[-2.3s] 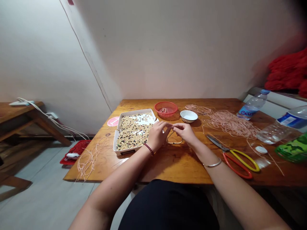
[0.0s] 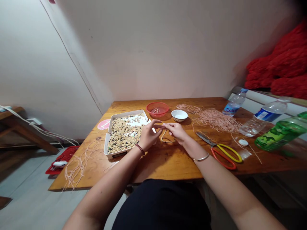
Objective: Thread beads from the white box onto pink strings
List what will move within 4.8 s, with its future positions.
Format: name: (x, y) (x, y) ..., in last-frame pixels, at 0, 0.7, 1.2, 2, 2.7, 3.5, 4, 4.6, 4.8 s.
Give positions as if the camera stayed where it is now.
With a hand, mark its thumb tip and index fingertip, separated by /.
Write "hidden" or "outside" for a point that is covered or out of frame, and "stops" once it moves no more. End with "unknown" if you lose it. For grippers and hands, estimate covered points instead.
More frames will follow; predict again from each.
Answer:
left hand: (162, 129)/(162, 124) (168, 132)/(167, 127) (165, 130)/(165, 132) (166, 128)/(166, 129) (163, 125)/(161, 128) (163, 125)/(162, 126) (162, 125)/(161, 127) (160, 123)/(159, 126) (160, 123)/(159, 126)
right hand: (163, 124)/(162, 127) (167, 121)/(165, 126) (166, 121)/(165, 123) stops

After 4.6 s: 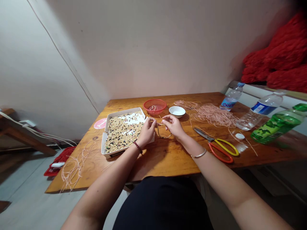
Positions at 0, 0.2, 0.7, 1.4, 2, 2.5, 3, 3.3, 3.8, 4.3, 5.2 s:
left hand: (157, 121)/(157, 123) (157, 121)/(157, 124) (158, 121)/(158, 124) (156, 121)/(156, 125) (159, 122)/(157, 126) (160, 122)/(159, 127) (159, 121)/(159, 124) (159, 121)/(159, 124) (162, 124)/(161, 122) (160, 124)/(160, 125) (158, 125)/(158, 125)
right hand: (162, 120)/(163, 119) (162, 120)/(163, 119) (161, 120)/(163, 119) (161, 121)/(162, 119) (161, 121)/(161, 118) (161, 120)/(161, 119) (161, 120)/(162, 121) (158, 124)/(159, 125) (159, 121)/(160, 123) (160, 121)/(161, 122) (159, 124)/(159, 127)

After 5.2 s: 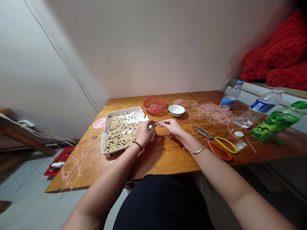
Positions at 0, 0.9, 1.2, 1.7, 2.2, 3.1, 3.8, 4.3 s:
left hand: (158, 124)/(157, 124) (193, 158)/(191, 159) (159, 126)/(159, 126) (161, 126)/(159, 126) (156, 121)/(154, 123) (152, 116)/(153, 118) (161, 127)/(158, 129) (147, 122)/(146, 124)
right hand: (158, 123)/(159, 126) (161, 119)/(160, 122) (161, 119)/(160, 122) (159, 121)/(159, 125) (160, 122)/(161, 125) (164, 117)/(165, 121) (158, 122)/(159, 126) (165, 120)/(165, 121)

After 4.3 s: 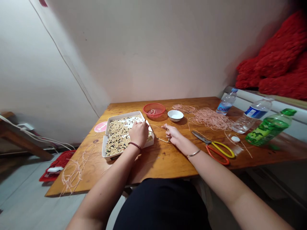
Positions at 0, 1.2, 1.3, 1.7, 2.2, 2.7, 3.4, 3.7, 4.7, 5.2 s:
left hand: (148, 126)/(147, 128) (162, 128)/(163, 129) (161, 127)/(161, 127) (160, 126)/(161, 128) (161, 128)/(161, 128) (159, 126)/(157, 130) (157, 130)/(157, 130) (159, 129)/(157, 130) (161, 130)/(162, 129) (160, 130)/(160, 131)
right hand: (165, 124)/(165, 126) (159, 124)/(160, 128) (158, 127)/(158, 129) (157, 127)/(158, 130) (160, 126)/(160, 128) (159, 125)/(158, 126) (157, 128)/(158, 129) (158, 126)/(158, 128) stops

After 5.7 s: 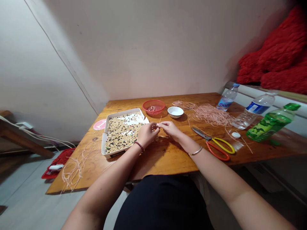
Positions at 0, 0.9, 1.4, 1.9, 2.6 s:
left hand: (159, 128)/(159, 128) (159, 125)/(159, 125) (154, 121)/(153, 123) (151, 118)/(152, 119) (159, 124)/(159, 128)
right hand: (157, 125)/(156, 128) (160, 122)/(157, 123) (161, 118)/(159, 120) (163, 117)/(161, 120) (160, 120)/(157, 123)

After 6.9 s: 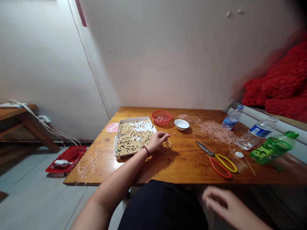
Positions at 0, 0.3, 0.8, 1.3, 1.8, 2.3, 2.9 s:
beaded pink string bracelet: (168, 144) (163, 141) (166, 141) (170, 136) (169, 138) (171, 140) (174, 140)
left hand: (170, 135)/(169, 138) (168, 132)/(167, 136) (170, 133)/(169, 138) (165, 128)/(166, 130) stops
right hand: (200, 183)/(199, 186) (172, 130)/(170, 131) (171, 131)/(169, 132) (178, 126)/(175, 125) (176, 125)/(172, 129) (176, 127)/(175, 131) (176, 126)/(172, 130)

